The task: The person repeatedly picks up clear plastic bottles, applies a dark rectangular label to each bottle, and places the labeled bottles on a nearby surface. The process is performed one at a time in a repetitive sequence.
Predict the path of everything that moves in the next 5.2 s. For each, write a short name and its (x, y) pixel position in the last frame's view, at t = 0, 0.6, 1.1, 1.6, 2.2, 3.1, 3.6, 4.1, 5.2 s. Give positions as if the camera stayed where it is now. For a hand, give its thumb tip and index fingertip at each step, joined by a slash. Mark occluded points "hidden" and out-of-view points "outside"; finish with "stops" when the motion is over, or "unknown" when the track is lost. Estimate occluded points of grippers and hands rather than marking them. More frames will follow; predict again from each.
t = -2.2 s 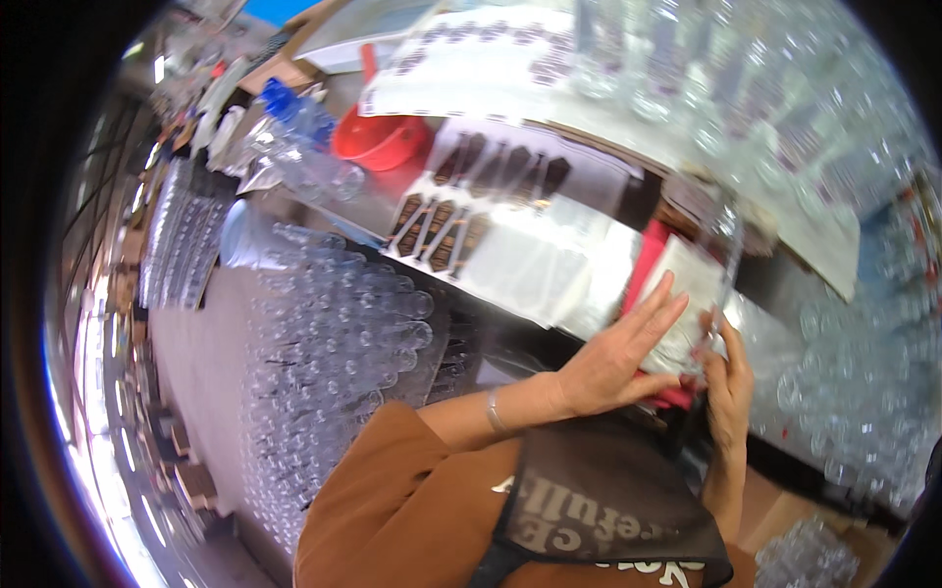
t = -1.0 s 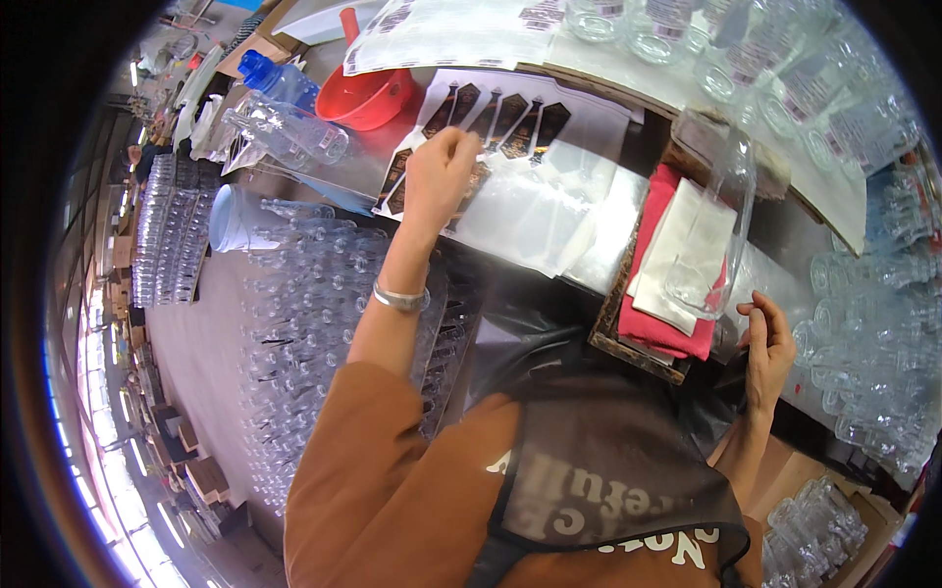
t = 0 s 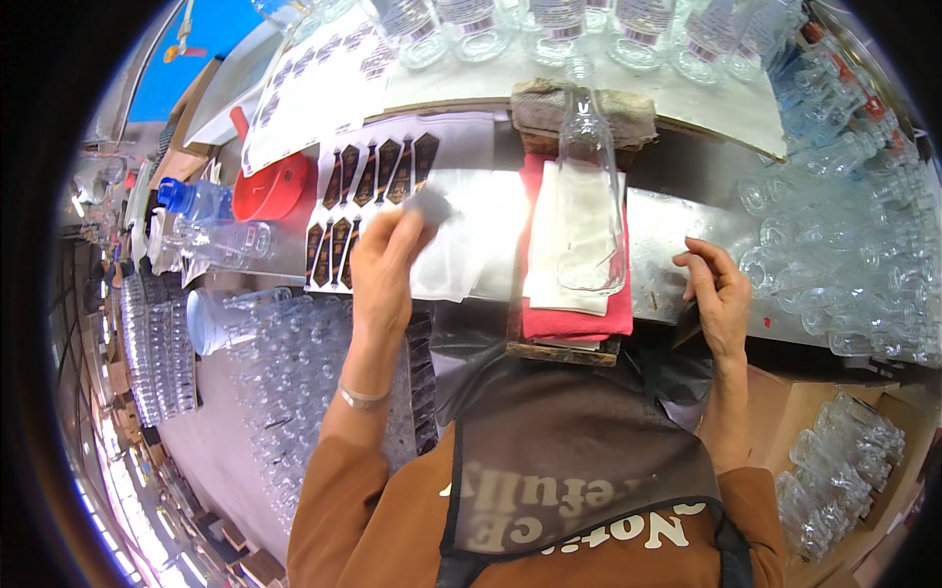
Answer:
dark tie-shaped label: (428, 206) (601, 212) (594, 208) (594, 208) (591, 209) (598, 210) (598, 209) (599, 209) (592, 213)
black scraper card: (689, 323) (665, 305) (639, 307) (642, 315) (639, 316) (664, 239) (645, 148) (631, 78) (643, 211)
left hand: (418, 216)/(430, 214) (581, 261)/(585, 227) (586, 210)/(585, 135) (581, 230)/(552, 162) (579, 236)/(552, 162) (589, 210)/(582, 145) (590, 210)/(574, 136) (595, 210)/(537, 122) (572, 113)/(577, 161)
right hand: (694, 257)/(686, 241) (645, 228)/(638, 202) (599, 243)/(614, 185) (614, 233)/(612, 197) (604, 239)/(610, 199) (691, 194)/(655, 203) (655, 139)/(644, 107) (645, 76)/(630, 48) (600, 121)/(602, 171)

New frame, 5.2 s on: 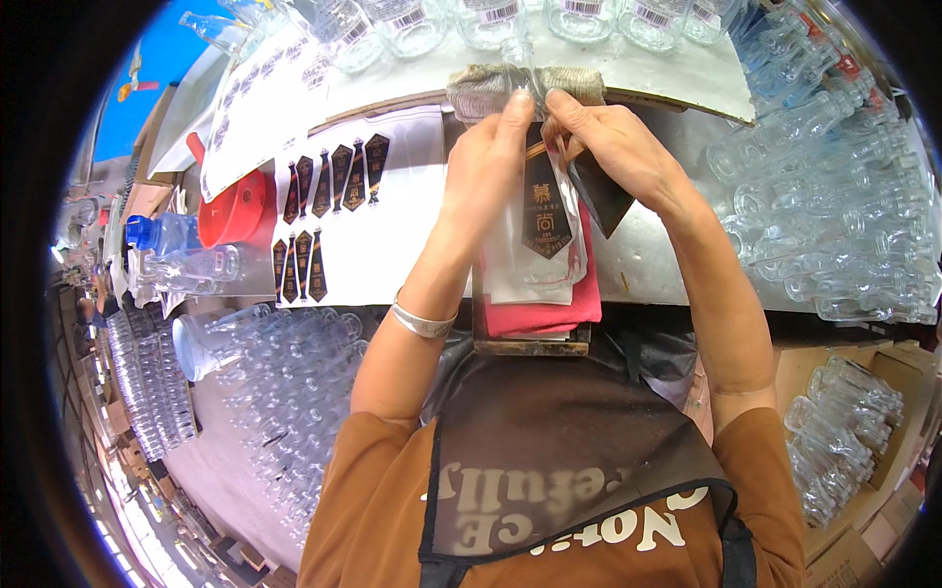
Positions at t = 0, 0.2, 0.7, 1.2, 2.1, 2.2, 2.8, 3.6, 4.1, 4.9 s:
black scraper card: (601, 191) (598, 197) (607, 114) (591, 142) (534, 174) (546, 115) (582, 213) (623, 207) (598, 201) (605, 122)
left hand: (513, 96)/(528, 145) (513, 97)/(535, 136) (544, 192)/(505, 145) (563, 256)/(489, 152) (542, 285)/(468, 176) (542, 286)/(466, 175) (537, 290)/(471, 182) (502, 102)/(516, 132) (504, 110)/(549, 129) (508, 138)/(529, 129)
right hand: (544, 101)/(554, 153) (538, 111)/(554, 157) (612, 96)/(592, 73) (554, 154)/(528, 127) (550, 177)/(542, 147) (562, 162)/(553, 132) (583, 221)/(564, 186) (586, 111)/(571, 143) (532, 107)/(553, 151) (610, 108)/(594, 82)

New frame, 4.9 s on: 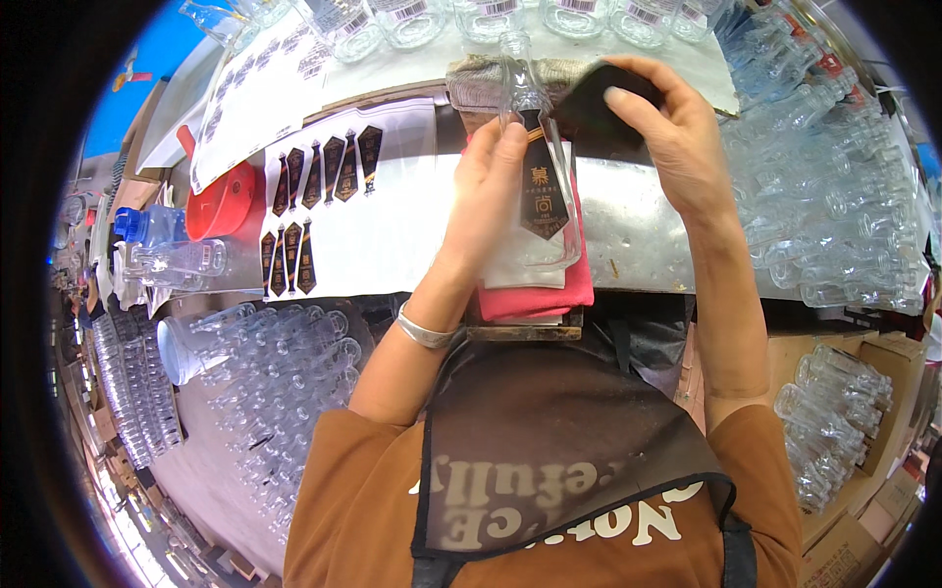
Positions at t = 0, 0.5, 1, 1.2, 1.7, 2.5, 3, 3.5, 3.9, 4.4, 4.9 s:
dark tie-shaped label: (540, 181) (539, 144) (547, 181) (548, 177) (547, 174) (547, 188) (539, 184) stops
black scraper card: (601, 110) (522, 219) (612, 239) (594, 282) (588, 287) (592, 290) (596, 287) (601, 289) (641, 184) (533, 284) (605, 269)
left hand: (506, 125)/(525, 119) (422, 158)/(438, 134) (516, 133)/(501, 112) (528, 136)/(516, 115) (523, 134)/(532, 122) (541, 138)/(526, 123) (499, 118)/(509, 119) (518, 216)/(493, 162) (528, 225)/(487, 160) (541, 278)/(480, 174) (549, 264)/(488, 164)
right hand: (606, 97)/(591, 73) (551, 215)/(533, 190) (607, 191)/(591, 180) (554, 200)/(565, 163) (542, 208)/(557, 162) (547, 217)/(561, 164) (554, 213)/(560, 169) (563, 214)/(564, 184) (645, 147)/(620, 147) (550, 235)/(524, 220) (622, 265)/(599, 249)

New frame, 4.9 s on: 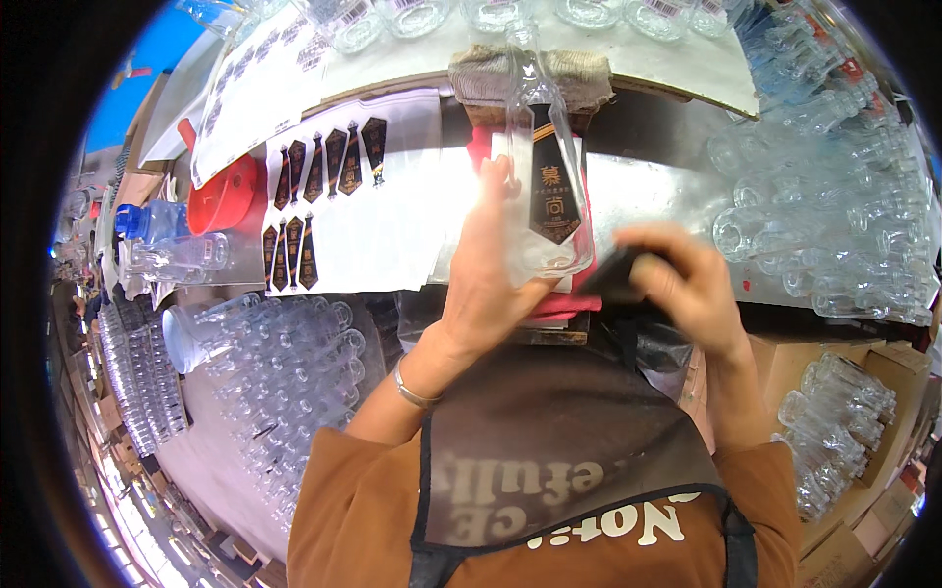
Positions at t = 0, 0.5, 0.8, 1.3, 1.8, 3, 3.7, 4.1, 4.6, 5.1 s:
black scraper card: (615, 275) (627, 303) (656, 293) hidden hidden (620, 277) (640, 192) (606, 122) (537, 170) (520, 196)
transparent barcode label: hidden hidden hidden (305, 92) (548, 188) (544, 185) (547, 183) (545, 181) (549, 196) (538, 177)
left hand: (557, 266)/(495, 160) (543, 263)/(493, 161) (354, 76)/(306, 52) (308, 114)/(309, 99) (543, 270)/(567, 209) (538, 208)/(532, 137) (545, 214)/(538, 141) (544, 213)/(537, 136) (562, 267)/(471, 151) (560, 274)/(460, 155)
right hand: (633, 271)/(609, 253) (604, 234)/(605, 203) (623, 220)/(626, 196) (575, 271)/(585, 188) (570, 265)/(585, 182) (567, 192)/(566, 157) (664, 155)/(639, 150) (611, 127)/(608, 90) (552, 249)/(519, 230) (551, 199)/(536, 182)

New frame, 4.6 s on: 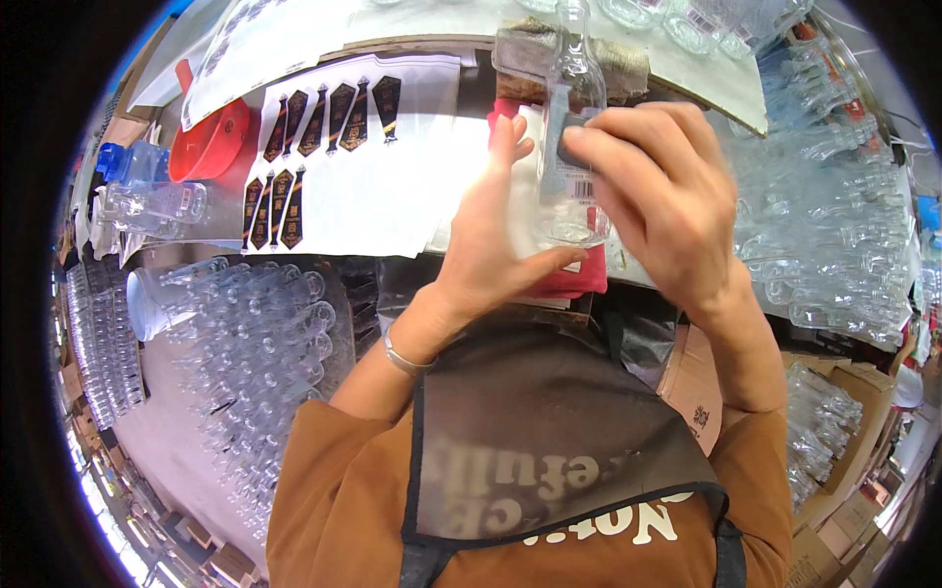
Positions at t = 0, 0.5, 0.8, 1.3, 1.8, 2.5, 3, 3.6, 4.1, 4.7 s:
clear bottle: (571, 140) (569, 140) (565, 137) (581, 146) (582, 141) (616, 192) (789, 66) (780, 63) stops
black scraper card: (578, 144) (551, 169) (556, 193) (650, 86) (629, 97) (706, 233) (852, 96) (812, 301) (729, 184) (618, 312)
transparent barcode label: (578, 173) (569, 154) (563, 144) (585, 161) (583, 160) (609, 201) (770, 79) stops
left hand: (571, 248)/(503, 119) (568, 255)/(492, 121) (550, 255)/(508, 139) (562, 253)/(516, 136) (520, 243)/(496, 134) (611, 208)/(571, 95) (589, 208)/(580, 118) (601, 217)/(606, 145) (600, 195)/(555, 97) (546, 203)/(527, 132)
right hand: (580, 224)/(555, 199) (580, 177)/(571, 157) (586, 178)/(581, 152) (631, 123)/(631, 88) (626, 142)/(628, 120) (662, 114)/(660, 83) unknown

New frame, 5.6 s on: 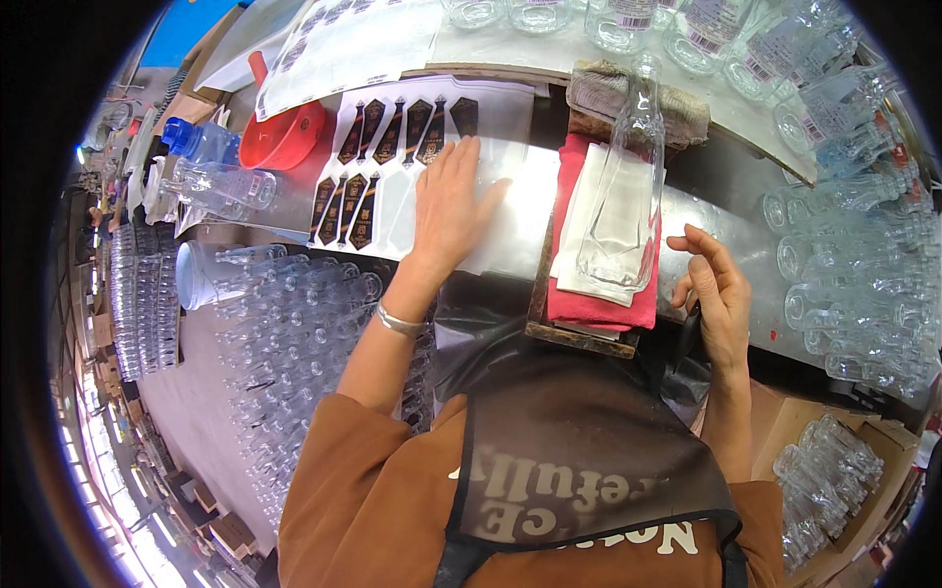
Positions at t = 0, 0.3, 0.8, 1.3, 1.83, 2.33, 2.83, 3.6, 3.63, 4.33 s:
dark tie-shaped label: (465, 121) (437, 178) (438, 195) (454, 220) (625, 143) (643, 205) stops
black scraper card: (686, 335) (705, 338) (704, 338) (660, 355) (659, 341) (668, 343) (667, 305) (669, 313) stops
left hand: (504, 189)/(478, 143) (452, 267)/(436, 216) (491, 279)/(486, 224) (473, 283)/(475, 243) (583, 194)/(600, 174) (629, 277)/(645, 245) (637, 196)/(648, 134) (615, 226)/(600, 157) stops
right hand: (690, 259)/(684, 229) (710, 267)/(703, 245) (709, 265)/(701, 246) (659, 286)/(687, 226) (634, 297)/(657, 224) (645, 294)/(654, 227) (643, 225)/(656, 186) (650, 226)/(649, 195) stops

